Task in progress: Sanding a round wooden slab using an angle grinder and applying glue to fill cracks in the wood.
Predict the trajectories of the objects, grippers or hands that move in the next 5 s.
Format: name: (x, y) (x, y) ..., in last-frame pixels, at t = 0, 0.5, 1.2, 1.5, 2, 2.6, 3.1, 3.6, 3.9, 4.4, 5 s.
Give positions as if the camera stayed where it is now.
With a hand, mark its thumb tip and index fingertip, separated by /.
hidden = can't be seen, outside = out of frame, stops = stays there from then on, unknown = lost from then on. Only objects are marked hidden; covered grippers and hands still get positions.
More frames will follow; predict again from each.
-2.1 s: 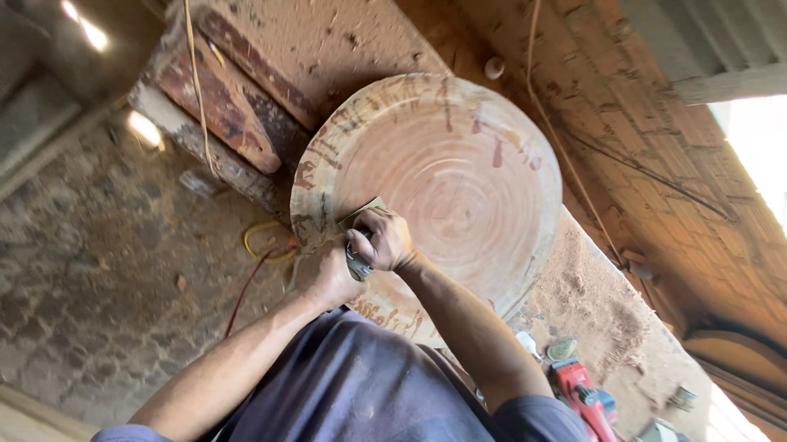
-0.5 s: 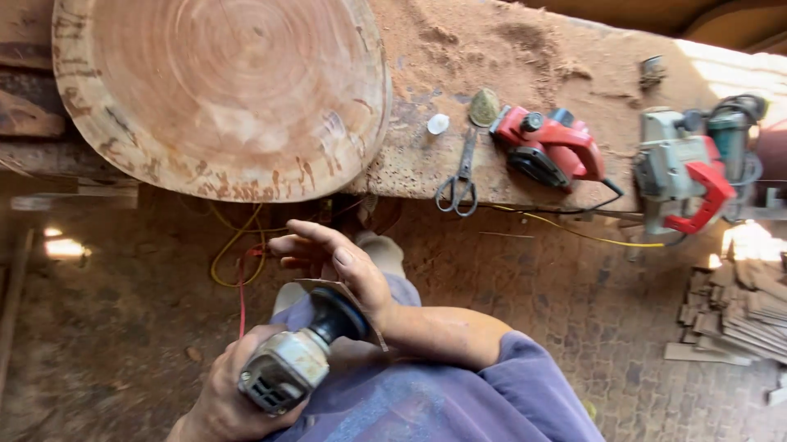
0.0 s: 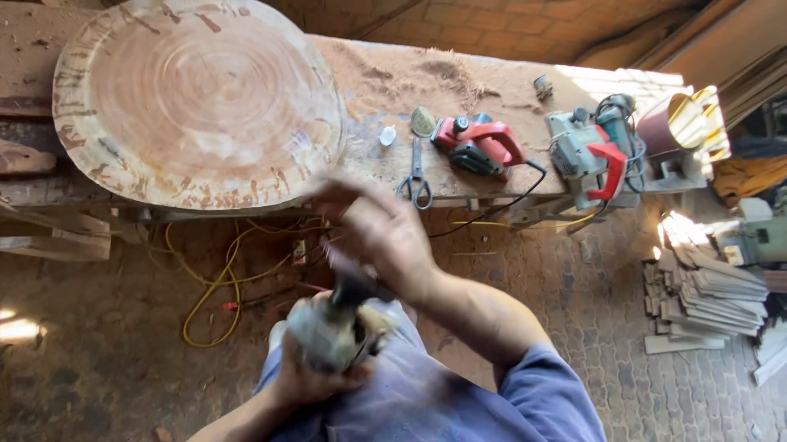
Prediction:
angle grinder with sanding pad: (338, 334) (456, 273) (503, 287) (502, 288) (485, 281) (472, 287) (474, 289) stops
black metal scissors: (416, 178) (416, 178) (387, 184) (400, 190) (391, 232) (398, 247) (399, 245) stops
left hand: (374, 372)/(346, 301) (471, 266)/(456, 247) (400, 208)/(388, 201) (391, 209)/(390, 204) (402, 253)/(383, 250) (403, 265)/(395, 249) (397, 258)/(393, 247) (402, 256)/(394, 248) (397, 255)/(396, 244) (384, 255)/(390, 245) (391, 251)/(394, 243)
right hand: (347, 208)/(325, 177) (458, 231)/(451, 225) (497, 252)/(483, 249) (501, 253)/(486, 252) (471, 237)/(460, 237) (456, 235)/(446, 237) (460, 238)/(448, 239) (456, 239)/(445, 241) (456, 240)/(446, 242) (453, 240)/(440, 242) (452, 239)/(437, 241)

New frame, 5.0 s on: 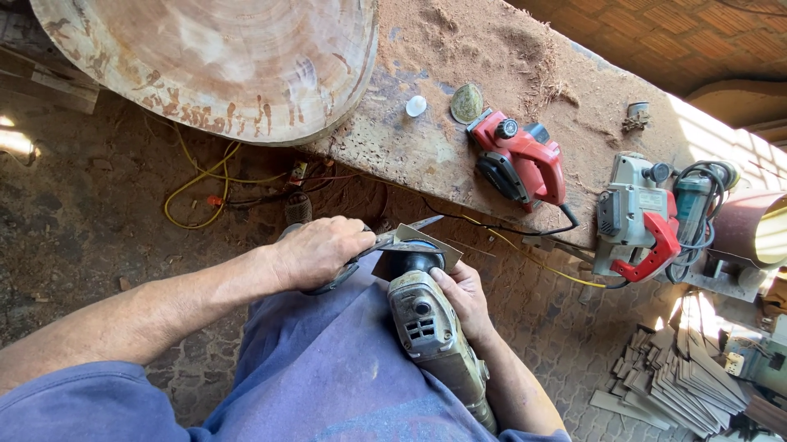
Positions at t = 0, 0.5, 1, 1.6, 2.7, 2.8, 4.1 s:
angle grinder with sanding pad: (437, 340) (437, 335) (436, 337) (432, 335) (403, 293) (407, 285) (413, 239)
black metal scissors: (379, 242) (382, 240) (383, 241) (375, 239) (330, 215) (329, 209) (317, 158)
curled sandpaper offcut: hidden hidden (407, 234) (395, 239) hidden hidden (330, 158)
left hand: (358, 258)/(366, 249) (355, 257)/(364, 249) (354, 254)/(362, 247) (350, 253)/(357, 248) (307, 233)/(315, 225) (307, 230)/(316, 220) (297, 168)/(311, 161)
right hand: (434, 271)/(418, 263) (439, 265)/(430, 250) (439, 270)/(430, 253) (433, 264)/(423, 252) (382, 223)/(372, 212) (386, 218)/(375, 206) (383, 173)/(369, 165)

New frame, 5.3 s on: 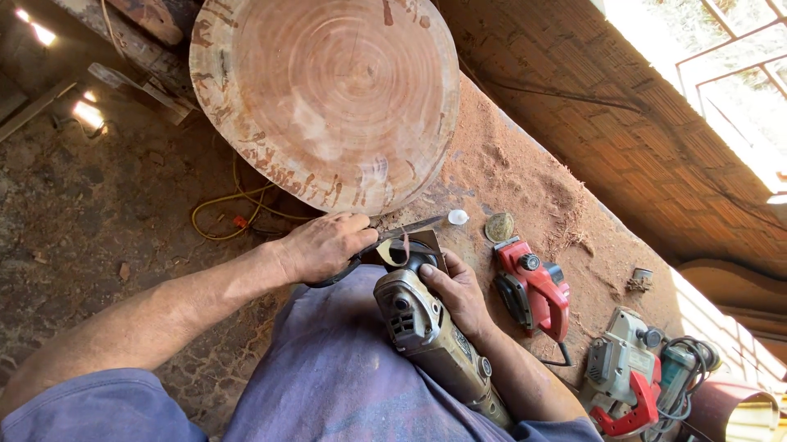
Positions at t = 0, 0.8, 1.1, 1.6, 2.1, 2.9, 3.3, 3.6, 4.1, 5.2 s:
angle grinder with sanding pad: (433, 340) (439, 339) (440, 338) (442, 338) (442, 335) (440, 340) (441, 341) (439, 340) (429, 334) (452, 307)
black metal scissors: (376, 238) (383, 238) (383, 239) (383, 239) (387, 236) (380, 241) (389, 238) (387, 238) (380, 238) (384, 215)
curled sandpaper offcut: (393, 250) (396, 256) (399, 254) (422, 225) (406, 223) (403, 232) (410, 234) (411, 234) (413, 220) (404, 200)
left hand: (353, 247)/(365, 243) (361, 242)/(370, 237) (359, 245)/(366, 242) (361, 245)/(372, 241) (361, 242)/(376, 238) (358, 242)/(372, 241) (373, 244)/(385, 239) (369, 241)/(381, 238) (365, 247)/(375, 236) (356, 212)/(378, 215)
right hand: (425, 269)/(417, 252) (431, 265)/(420, 256) (433, 266)/(424, 260) (434, 264)/(421, 254) (432, 264)/(420, 257) (434, 261)/(425, 254) (436, 263)/(428, 254) (436, 260)/(429, 253) (431, 261)/(424, 244) (430, 232)/(420, 232)

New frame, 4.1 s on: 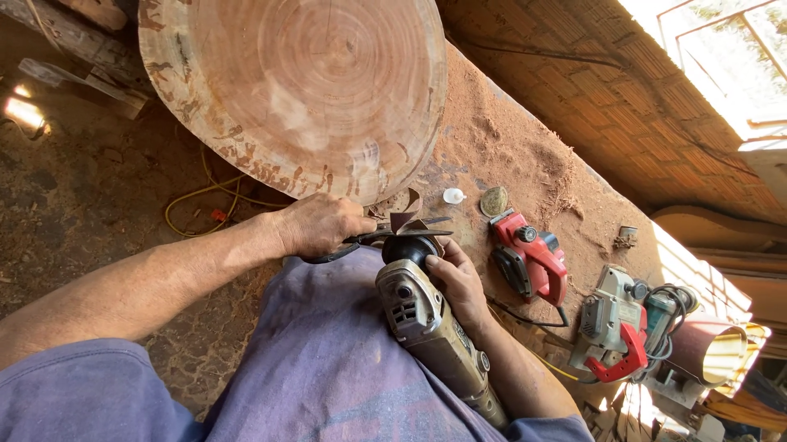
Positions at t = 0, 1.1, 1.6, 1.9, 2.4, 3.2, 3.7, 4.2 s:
angle grinder with sanding pad: (433, 331) (453, 301) (449, 290) (445, 287) (439, 284) (440, 291) stops
black metal scissors: (374, 235) (376, 210) (383, 193) (386, 192) (379, 188) (392, 185) (392, 190) (393, 192)
curled sandpaper offcut: (407, 215) (395, 193) (389, 169) (410, 197) (392, 178) (406, 151) (403, 155) (402, 158)
left hand: (359, 246)/(369, 233) (346, 209)/(370, 210) (357, 206)/(374, 199) (356, 194)/(375, 193) (354, 192)/(369, 190) (374, 191)/(384, 187) (369, 196)/(376, 195) (367, 200)/(374, 198)
right hand: (430, 256)/(420, 238) (426, 225)/(415, 225) (431, 214)/(416, 207) (435, 212)/(424, 205) (423, 204)/(411, 202) stops

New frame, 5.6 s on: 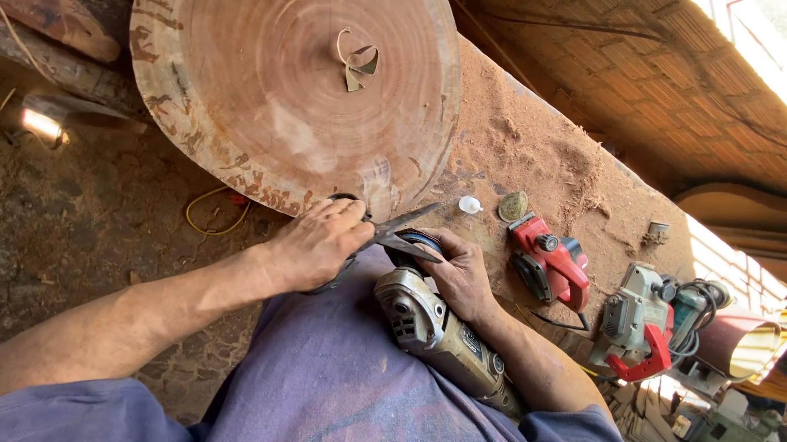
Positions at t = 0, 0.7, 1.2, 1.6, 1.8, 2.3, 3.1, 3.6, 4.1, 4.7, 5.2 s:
angle grinder with sanding pad: (440, 339) (441, 334) (444, 338) (445, 341) (445, 340) (448, 332) (464, 339) (492, 353) (456, 321) (302, 235) (301, 248)
black metal scissors: (376, 235) (385, 229) (393, 225) (396, 226) (396, 223) (332, 160) (510, 141) (600, 257) stops
left hand: (346, 232)/(359, 230) (359, 241)/(367, 234) (369, 235)/(377, 227) (375, 232)/(383, 220) (378, 231)/(382, 221) (351, 190)/(353, 181) (495, 145)/(491, 147) (592, 212)/(585, 195) (467, 309)/(456, 281) (302, 309)/(301, 270) (302, 317)/(285, 288)
right hand: (420, 254)/(409, 238) (417, 246)/(410, 239) (422, 250)/(416, 236) (420, 253)/(413, 240) (416, 253)/(410, 240) (433, 243)/(429, 230) (472, 255)/(461, 235) (502, 279)/(491, 259) (456, 246)/(453, 220) (290, 276)/(297, 222) (360, 274)/(352, 245)

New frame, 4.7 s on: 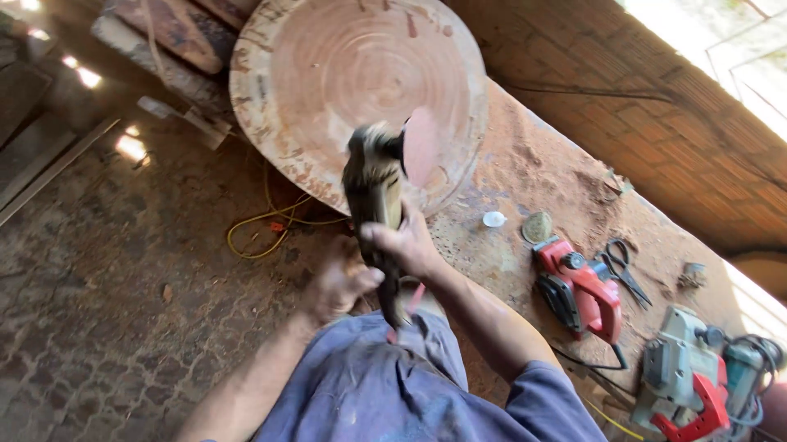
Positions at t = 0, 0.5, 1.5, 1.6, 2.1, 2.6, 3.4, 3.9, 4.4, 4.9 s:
angle grinder with sanding pad: (375, 203) (354, 240) (375, 252) (376, 249) (359, 261) (323, 293) (317, 313) (316, 312) (351, 263) (351, 253)
dark round sanding disc: hidden hidden (435, 179) (430, 185) (430, 185) (430, 185) (430, 185) (449, 187) (400, 210) (400, 204)
left hand: (370, 263)/(367, 238) (351, 300)/(336, 277) (375, 248)/(384, 253) (372, 243)/(386, 250) (349, 266)/(377, 268) (309, 293)/(339, 285) (309, 317)/(332, 315) (333, 320)/(307, 306) (366, 286)/(339, 266) (361, 275)/(342, 259)
right hand: (365, 232)/(370, 195) (411, 257)/(404, 234) (442, 210)/(438, 192) (429, 234)/(431, 213) (384, 332)/(377, 317) (367, 343)/(366, 332) (441, 204)/(460, 180) (451, 193)/(462, 177) (401, 216)/(407, 202) (408, 210)/(404, 193)

